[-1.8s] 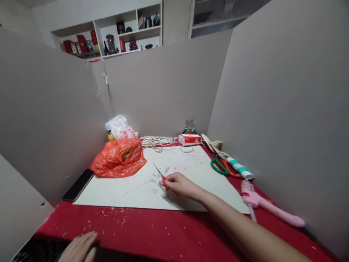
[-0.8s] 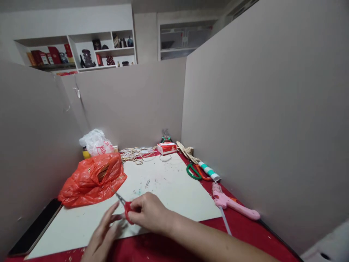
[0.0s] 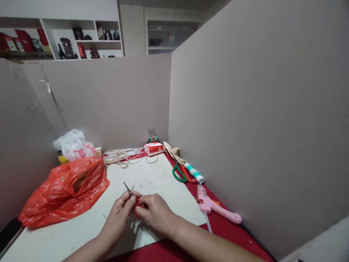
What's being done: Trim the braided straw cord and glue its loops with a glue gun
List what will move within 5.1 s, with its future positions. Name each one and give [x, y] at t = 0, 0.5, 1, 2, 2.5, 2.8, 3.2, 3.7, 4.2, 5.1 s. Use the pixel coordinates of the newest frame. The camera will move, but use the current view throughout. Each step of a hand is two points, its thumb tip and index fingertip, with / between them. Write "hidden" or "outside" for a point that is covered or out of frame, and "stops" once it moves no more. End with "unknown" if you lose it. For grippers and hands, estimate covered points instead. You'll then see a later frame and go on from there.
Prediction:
small red-handled scissors: [134, 198] [129, 192] [127, 188] [160, 163] stops
woven straw slipper with wide band: [176, 153] [176, 153] [176, 153] [176, 153] [175, 153] [174, 153] [150, 148] [113, 186] [115, 189] [116, 183]
left hand: [136, 196]/[142, 197] [130, 194]/[134, 196] [128, 190]/[129, 198] [132, 200]/[135, 201] [133, 199]/[137, 201] [133, 200]/[137, 202] [120, 187]/[126, 180] [104, 176]/[116, 175] [110, 177]/[123, 178] [117, 184]/[114, 177]
right hand: [138, 209]/[138, 216] [131, 201]/[133, 209] [130, 196]/[133, 202] [165, 156]/[167, 155] [170, 153]/[173, 150] [176, 156]/[176, 149] [152, 151]/[153, 143] [115, 166]/[114, 165] [117, 170]/[119, 176] [120, 168]/[114, 171]

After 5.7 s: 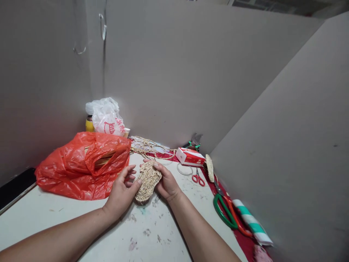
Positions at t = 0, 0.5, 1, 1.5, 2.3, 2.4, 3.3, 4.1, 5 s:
woven straw slipper with wide band: [147, 181] [144, 177] [143, 177] [139, 183] [134, 185] [134, 185] [145, 168] [146, 167] [137, 160]
left hand: [141, 180]/[136, 168] [148, 195]/[142, 166] [143, 187]/[140, 165] [140, 176]/[138, 164] [140, 174]/[139, 170] [140, 174]/[139, 170] [137, 172]/[137, 165] [146, 180]/[142, 169] [136, 172]/[135, 172]
right hand: [154, 165]/[146, 161] [150, 162]/[144, 161] [152, 161]/[146, 160] [149, 165]/[148, 170] [145, 170]/[144, 175] [145, 170]/[143, 175] [156, 160]/[155, 162] [155, 161]/[155, 164] [141, 177]/[138, 172]

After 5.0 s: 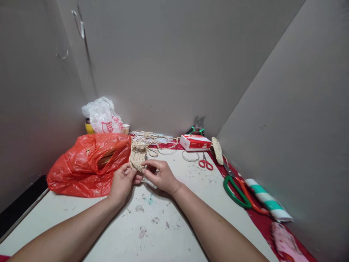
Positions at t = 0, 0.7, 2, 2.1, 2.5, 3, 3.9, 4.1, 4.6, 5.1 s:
woven straw slipper with wide band: [138, 155] [143, 157] [144, 164] [144, 165] [146, 168] [145, 165] stops
woven straw sandal with thin straps: [217, 150] hidden [195, 119] [196, 118] [177, 124] [142, 145] [132, 164] [135, 167] [139, 172] [206, 133]
left hand: [138, 167]/[137, 167] [141, 168]/[138, 169] [144, 171]/[143, 172] [144, 171]/[143, 172] [145, 172]/[142, 176] [132, 164]/[129, 165] unknown
right hand: [144, 170]/[141, 167] [202, 139]/[206, 135] [186, 137]/[187, 141] [187, 139]/[187, 145] [179, 136]/[177, 152] [162, 151]/[165, 165] [140, 174]/[141, 179] [138, 176]/[136, 178] [136, 181]/[136, 182] [193, 138]/[192, 139]

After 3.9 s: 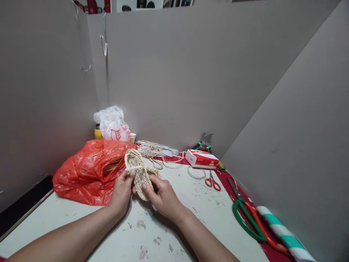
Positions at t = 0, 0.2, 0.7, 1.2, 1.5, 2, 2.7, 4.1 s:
woven straw slipper with wide band: [154, 175] [154, 175] [154, 175] [154, 175] [157, 181] [161, 179] [223, 155] [206, 173]
woven straw sandal with thin straps: [138, 173] [140, 177] [144, 183] [214, 150] [229, 159] [225, 167] stops
braided straw cord: [152, 154] [152, 154] [152, 154] [152, 154] [152, 154] [152, 154] [152, 154] [163, 168]
right hand: [145, 186]/[146, 190] [142, 187]/[140, 189] [140, 192]/[140, 194] [201, 154]/[200, 155] [217, 164]/[218, 164] [207, 159]/[204, 159] [233, 160]/[229, 161] [188, 190]/[181, 179]

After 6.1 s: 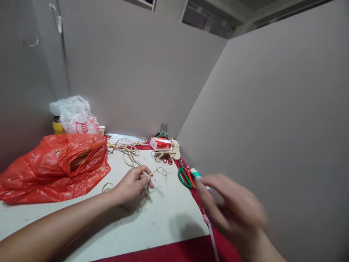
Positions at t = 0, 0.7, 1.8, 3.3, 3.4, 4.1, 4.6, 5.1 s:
braided straw cord: [134, 163] [139, 163] [143, 168] [146, 151] stops
large scissors with green and orange handles: [186, 174] [184, 172] [192, 169] [200, 151] [202, 152] [323, 206] [330, 241] [233, 202]
green and white striped roll: [196, 175] hidden [202, 185] [182, 170] [183, 175] [166, 162] [182, 166] [196, 168]
left hand: [150, 177]/[153, 177] [142, 168]/[142, 169] [142, 173]/[141, 175] [165, 166]/[167, 173] [169, 165]/[172, 173] [169, 160]/[163, 158] [189, 164]/[182, 156] [211, 168]/[209, 166]
right hand: [193, 185]/[190, 183] [188, 178]/[187, 172] [188, 170]/[191, 170] [198, 156]/[195, 150] [199, 158]/[196, 150] [279, 217]/[293, 212] [274, 241]/[288, 238] [220, 213]/[221, 214]

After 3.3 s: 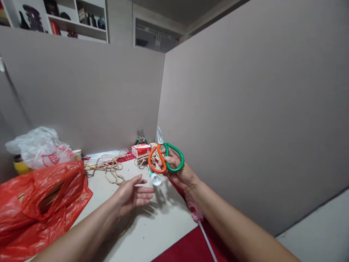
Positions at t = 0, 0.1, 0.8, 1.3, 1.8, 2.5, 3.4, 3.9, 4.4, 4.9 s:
large scissors with green and orange handles: [164, 153] [164, 154] [230, 178] [245, 202] [196, 191] [146, 172] [130, 189] [124, 184] [127, 195] [128, 198]
green and white striped roll: [155, 175] [155, 180] [143, 171] [161, 170] [174, 167] stops
left hand: [142, 175]/[146, 182] [146, 173]/[151, 180] [145, 168]/[140, 168] [165, 166]/[159, 160] [174, 167]/[175, 164] [142, 164]/[144, 166] [126, 182]/[127, 182] [122, 178]/[121, 178] [132, 197]/[129, 183] [135, 204]/[131, 189]
right hand: [164, 158]/[162, 153] [164, 160]/[161, 153] [214, 195]/[222, 187] [220, 216]/[229, 210] [191, 206]/[191, 206] [215, 176]/[210, 174] [172, 194]/[166, 199] [181, 180]/[184, 194] [154, 191]/[162, 203] [147, 190]/[151, 202]

